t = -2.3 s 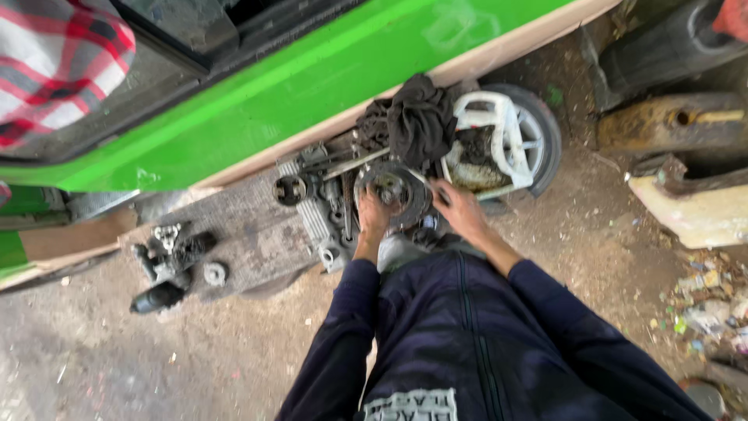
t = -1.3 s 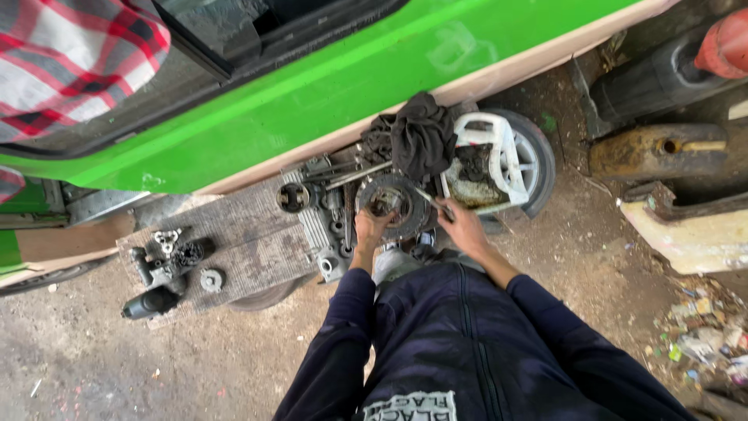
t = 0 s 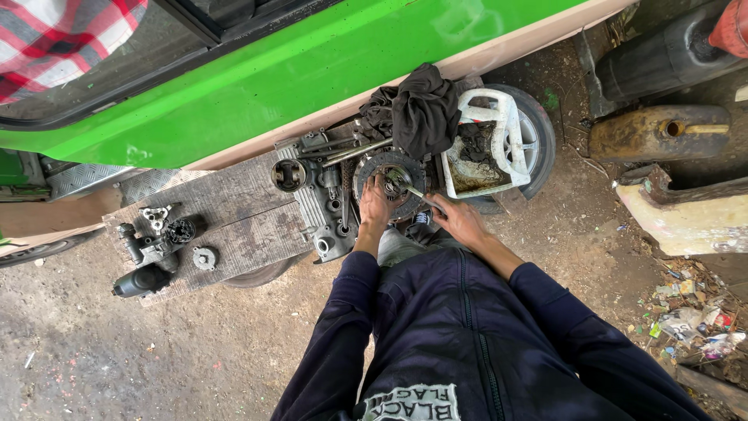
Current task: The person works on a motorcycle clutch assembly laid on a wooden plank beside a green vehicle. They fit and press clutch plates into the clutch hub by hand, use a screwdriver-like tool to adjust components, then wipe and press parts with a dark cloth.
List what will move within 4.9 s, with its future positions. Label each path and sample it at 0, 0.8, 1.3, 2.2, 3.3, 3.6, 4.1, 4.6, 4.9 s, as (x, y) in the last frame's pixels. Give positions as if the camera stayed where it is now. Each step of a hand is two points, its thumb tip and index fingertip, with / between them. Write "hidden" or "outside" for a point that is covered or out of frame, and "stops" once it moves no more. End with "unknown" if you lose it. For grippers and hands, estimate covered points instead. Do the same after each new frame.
metal piston: (392, 185) (395, 182) (394, 180) (386, 185) (384, 192) stops
left hand: (411, 199)/(376, 166) (388, 170)/(393, 190) (393, 181)/(378, 187) (398, 206)/(374, 162) (381, 204)/(385, 173) (365, 211)/(376, 181) (381, 209)/(372, 176) (380, 209)/(369, 175) (379, 210)/(366, 179)
right hand: (433, 217)/(431, 200) (435, 209)/(435, 193) (434, 210)/(434, 195) (434, 203)/(434, 189) (426, 201)/(424, 186) (424, 203)/(418, 195) (417, 204)/(413, 195) stops

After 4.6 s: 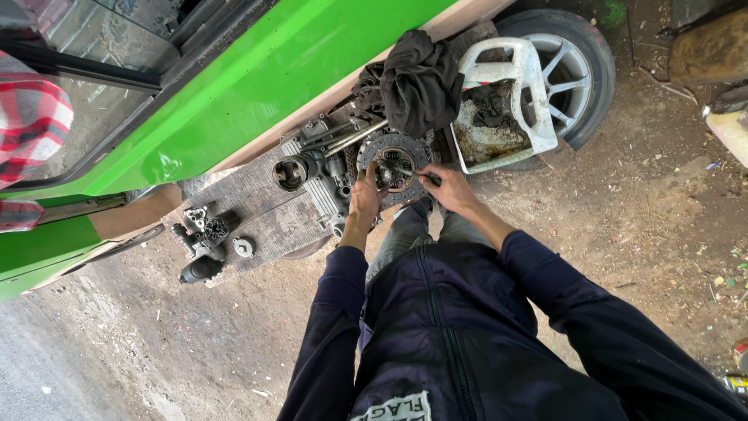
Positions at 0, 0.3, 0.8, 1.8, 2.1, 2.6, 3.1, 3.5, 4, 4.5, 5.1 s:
metal piston: (385, 174) (386, 173) (385, 174) (397, 168) (396, 164) (403, 163) (397, 166) stops
dark-handled scraper blade: (420, 174) (420, 171) (426, 170) (432, 164) (432, 165) (447, 162) (438, 160) (424, 164) (432, 153) (426, 160) (423, 163)
left hand: (388, 189)/(372, 155) (387, 191)/(371, 159) (390, 193)/(374, 157) (407, 167)/(385, 149) (411, 171)/(391, 136) (413, 176)/(397, 146) (400, 184)/(386, 148) (403, 182)/(387, 148) (403, 179)/(388, 145) (403, 181)/(387, 151) (401, 181)/(383, 151)
right hand: (421, 182)/(417, 177) (422, 179)/(420, 175) (432, 173)/(432, 162) (441, 176)/(436, 159) (437, 179)/(432, 162) (451, 169)/(456, 159) (439, 166)/(446, 158) (415, 170)/(430, 156) (421, 160)/(440, 147) (420, 165)/(440, 154) (414, 169)/(434, 155)

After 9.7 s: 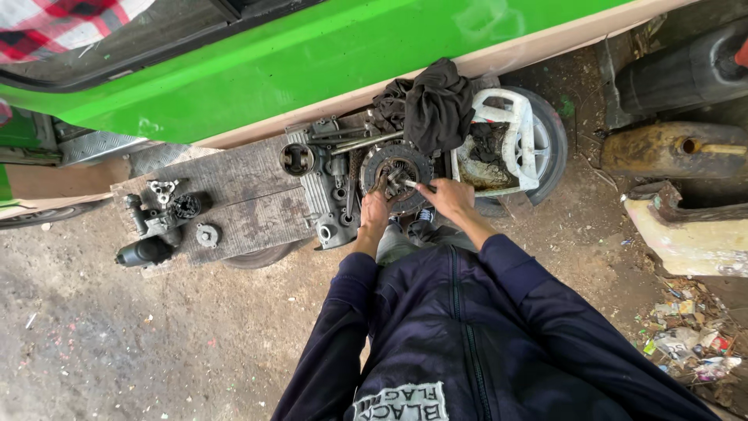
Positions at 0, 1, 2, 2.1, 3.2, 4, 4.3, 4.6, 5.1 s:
dark-handled scraper blade: (422, 186) (428, 192) (434, 194) (435, 194) (442, 174) (430, 190) stops
left hand: (404, 192)/(384, 163) (394, 205)/(373, 171) (396, 193)/(373, 178) (397, 188)/(371, 173) (406, 189)/(393, 160) (399, 196)/(384, 167) (393, 197)/(384, 169) (394, 196)/(383, 166) (389, 199)/(375, 169)
right hand: (412, 186)/(430, 183) (419, 189)/(438, 189) (422, 190)/(443, 190) (426, 192)/(446, 193) (436, 173)/(451, 178) (422, 190)/(439, 188) (423, 188)/(440, 188) (418, 185)/(435, 185) (422, 189)/(437, 192)

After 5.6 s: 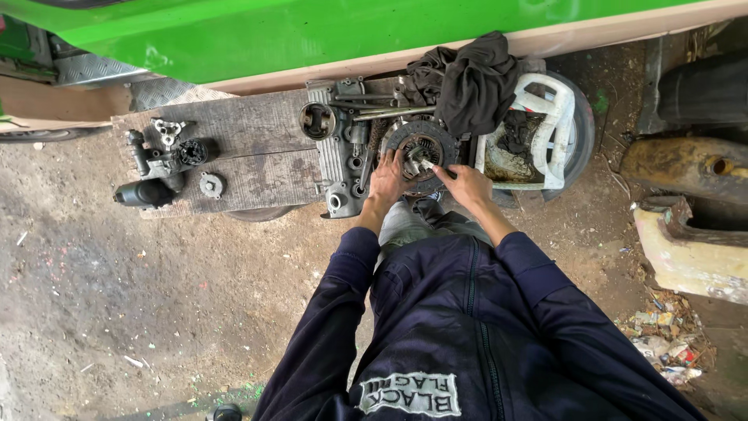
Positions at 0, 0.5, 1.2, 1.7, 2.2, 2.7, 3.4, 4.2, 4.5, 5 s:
metal piston: (414, 163) (414, 161) (418, 156) (420, 156) (419, 157) (412, 159) (407, 148) (414, 159) stops
dark-handled scraper blade: (438, 168) (449, 167) (459, 170) (445, 166) (456, 165) (446, 165) (440, 154) (443, 166) (452, 165) (457, 158)
left hand: (420, 181)/(400, 143) (416, 172)/(400, 148) (423, 166)/(405, 134) (424, 168)/(409, 135) (424, 169)/(406, 132) (417, 167)/(399, 138) (410, 160)/(396, 131) (414, 171)/(407, 138) stops
right hand: (431, 169)/(449, 169) (444, 167)/(463, 165) (452, 167)/(472, 172) (444, 165)/(458, 164) (447, 163)/(465, 166) (440, 163)/(463, 177) (440, 156)/(455, 153) (439, 167)/(454, 166) (446, 167)/(458, 170) (461, 165)/(460, 166)

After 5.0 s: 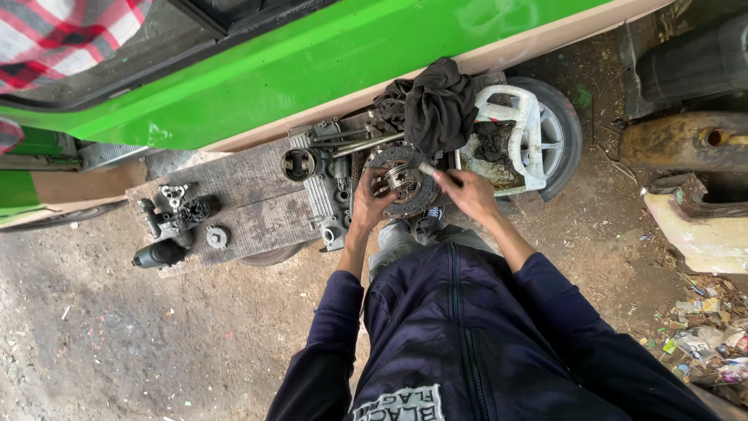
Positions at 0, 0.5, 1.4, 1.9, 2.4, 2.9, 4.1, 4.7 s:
metal piston: (399, 179) (393, 175) (407, 170) (382, 185) (379, 160) (396, 115) (452, 106) (497, 57)
dark-handled scraper blade: (437, 174) (442, 178) (466, 176) hidden hidden hidden hidden hidden
dark cloth: (439, 106) (439, 106) (439, 106) (433, 98) (434, 102) (447, 76) (424, 104) (442, 74)
left hand: (400, 191)/(386, 172) (393, 180)/(379, 171) (408, 171)/(392, 166) (385, 194)/(366, 191) (386, 174)/(368, 166) (398, 130)/(379, 119) (428, 130)/(410, 116) (452, 93)/(451, 79)
right hand: (441, 180)/(443, 181) (439, 181)/(453, 179) (456, 167)/(469, 163) (411, 121)/(408, 106) (418, 114)/(420, 107) (465, 6)/(469, 3) (475, 89)/(450, 94) (525, 63)/(503, 52)

